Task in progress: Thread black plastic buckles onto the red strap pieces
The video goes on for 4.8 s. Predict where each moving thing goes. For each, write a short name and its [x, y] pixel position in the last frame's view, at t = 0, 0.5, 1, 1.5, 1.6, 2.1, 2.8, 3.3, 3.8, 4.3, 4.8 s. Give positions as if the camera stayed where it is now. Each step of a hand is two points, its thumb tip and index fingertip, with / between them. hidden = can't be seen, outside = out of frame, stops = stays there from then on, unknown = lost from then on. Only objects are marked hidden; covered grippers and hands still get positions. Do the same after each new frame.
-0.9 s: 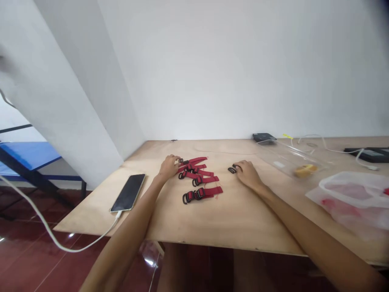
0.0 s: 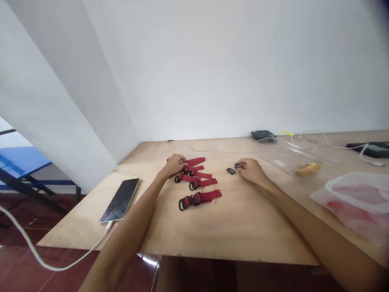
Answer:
red strap piece: [193, 161] [212, 169] [211, 170] [211, 167] [211, 167] [211, 171] [212, 169] [213, 169] [215, 163] [215, 166] [219, 175]
black plastic loop buckle: [239, 165] [225, 166] [225, 167] [215, 174] [219, 177] [228, 169] [231, 169] [231, 169] [234, 166] [233, 168] [230, 178]
black plastic slider buckle: hidden [178, 161] [178, 161] [178, 161] [178, 161] [178, 161] [178, 162] [178, 162] [200, 162] [203, 165] [214, 175]
left hand: [187, 163]/[187, 164] [202, 169]/[204, 170] [202, 171]/[203, 172] [213, 177]/[214, 170] [213, 178]/[215, 172] [202, 173]/[203, 171] [181, 162]/[185, 159] [179, 163]/[183, 159] [201, 162]/[201, 157] [205, 168]/[205, 160] [213, 174]/[212, 171]
right hand: [238, 168]/[235, 166] [223, 168]/[226, 166] [224, 169]/[226, 166] [215, 179]/[218, 178] [214, 181]/[220, 180] [220, 171]/[221, 168] [220, 171]/[222, 169] [221, 170]/[223, 167] [224, 165]/[225, 163] [222, 168]/[222, 166] [217, 180]/[214, 172]

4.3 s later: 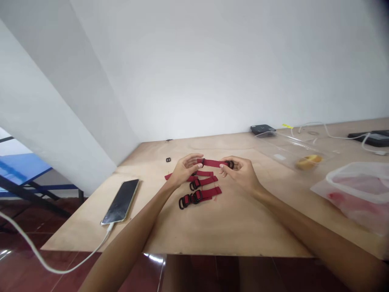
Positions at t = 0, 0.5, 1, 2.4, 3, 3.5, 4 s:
red strap piece: [213, 163] [217, 172] [205, 170] [206, 173] [190, 164] [192, 164] hidden
red strap with black buckles: [203, 174] [203, 174] [203, 174] [203, 174] [203, 174] [203, 174] [215, 179]
black plastic loop buckle: [231, 164] [229, 175] [217, 169] hidden hidden hidden hidden
black plastic slider buckle: [201, 162] [212, 172] hidden hidden hidden hidden hidden
left hand: [203, 165]/[203, 157] [212, 172]/[211, 168] [197, 170]/[200, 171] [213, 178]/[213, 170] [187, 159]/[187, 157] [189, 165]/[190, 162] [204, 176]/[207, 177]
right hand: [220, 165]/[221, 163] [215, 177]/[212, 169] [215, 178]/[216, 166] [216, 172]/[218, 169] [226, 162]/[226, 160] [230, 168]/[226, 168] [230, 171]/[225, 171]

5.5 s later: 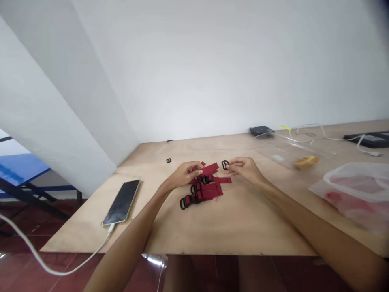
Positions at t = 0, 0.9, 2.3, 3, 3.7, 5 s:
red strap piece: [207, 170] [211, 171] [211, 166] [212, 166] stops
black plastic slider buckle: [168, 161] [168, 161] hidden [173, 167] [185, 159] [200, 162]
left hand: [204, 170]/[203, 174] [208, 173]/[208, 173] [185, 162]/[187, 157] [171, 162]/[173, 164] [186, 163]/[188, 158] [203, 169]/[203, 160]
right hand: [224, 166]/[228, 165] [219, 169]/[221, 171] [220, 168]/[221, 166] stops

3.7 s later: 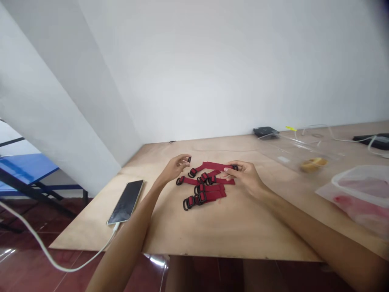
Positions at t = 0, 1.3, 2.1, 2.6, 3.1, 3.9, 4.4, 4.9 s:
red strap piece: [215, 165] [216, 165] [207, 168] [211, 174] [212, 178] [216, 173] [208, 160] [195, 163]
black plastic loop buckle: [235, 167] [236, 168] [224, 169] [221, 171] [220, 176] [205, 166] [197, 160] hidden
black plastic slider buckle: [188, 160] [204, 163] hidden hidden hidden hidden hidden hidden
left hand: [189, 164]/[191, 159] [206, 170]/[206, 161] [198, 167]/[203, 164] [208, 173]/[206, 177] [212, 180]/[210, 185] [217, 173]/[209, 176] [206, 166]/[205, 159] [195, 160]/[193, 164]
right hand: [224, 168]/[226, 166] [224, 168]/[224, 166] [219, 176]/[218, 167] [219, 179]/[216, 167] [218, 185]/[212, 175] [215, 179]/[215, 177] [214, 160]/[218, 161] [213, 164]/[212, 161]

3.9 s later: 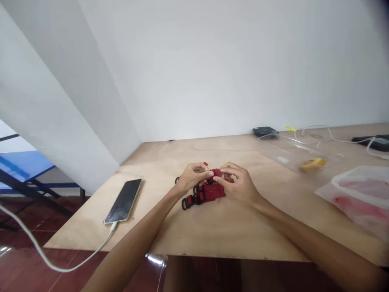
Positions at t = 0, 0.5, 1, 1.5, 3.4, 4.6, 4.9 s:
red strap with black buckles: [202, 197] [202, 197] [202, 197] [202, 197] [205, 200] [190, 193] [191, 191]
red strap piece: [197, 170] [197, 170] [197, 170] [195, 168] [186, 177] [190, 175] [191, 176]
red strap piece: [216, 173] [208, 159] [195, 163] [194, 165] [189, 171] [191, 170] [196, 170]
red strap with black buckles: [221, 181] [221, 181] [221, 181] hidden hidden [211, 182] [210, 181]
red strap with black buckles: [210, 175] [210, 175] [210, 175] [206, 178] [216, 168] [211, 167] [210, 167]
black plastic loop buckle: [205, 165] [197, 159] hidden hidden hidden hidden hidden
left hand: [217, 173]/[209, 176] [206, 166]/[205, 158] [195, 160]/[192, 163] [191, 170]/[195, 166] [202, 193]/[202, 190] [192, 179]/[188, 166] [198, 182]/[195, 171]
right hand: [215, 179]/[215, 177] [214, 160]/[218, 161] [213, 164]/[212, 161] [207, 181]/[200, 179] unknown

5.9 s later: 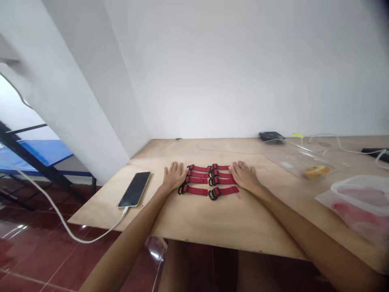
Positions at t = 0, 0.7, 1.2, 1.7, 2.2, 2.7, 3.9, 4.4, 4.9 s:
red strap piece: [198, 169] [199, 169] [213, 166] [216, 166] [214, 168] [211, 169] [212, 162] [194, 160] [181, 164]
black plastic slider buckle: hidden hidden [206, 162] [213, 161] hidden hidden hidden [188, 157] [189, 156]
left hand: [187, 169]/[183, 164] [192, 168]/[195, 168] [207, 167]/[210, 161] [211, 167]/[214, 158] [215, 174]/[219, 167] [209, 174]/[211, 165] [203, 163]/[200, 166] [189, 162]/[189, 160] [214, 173]/[217, 165]

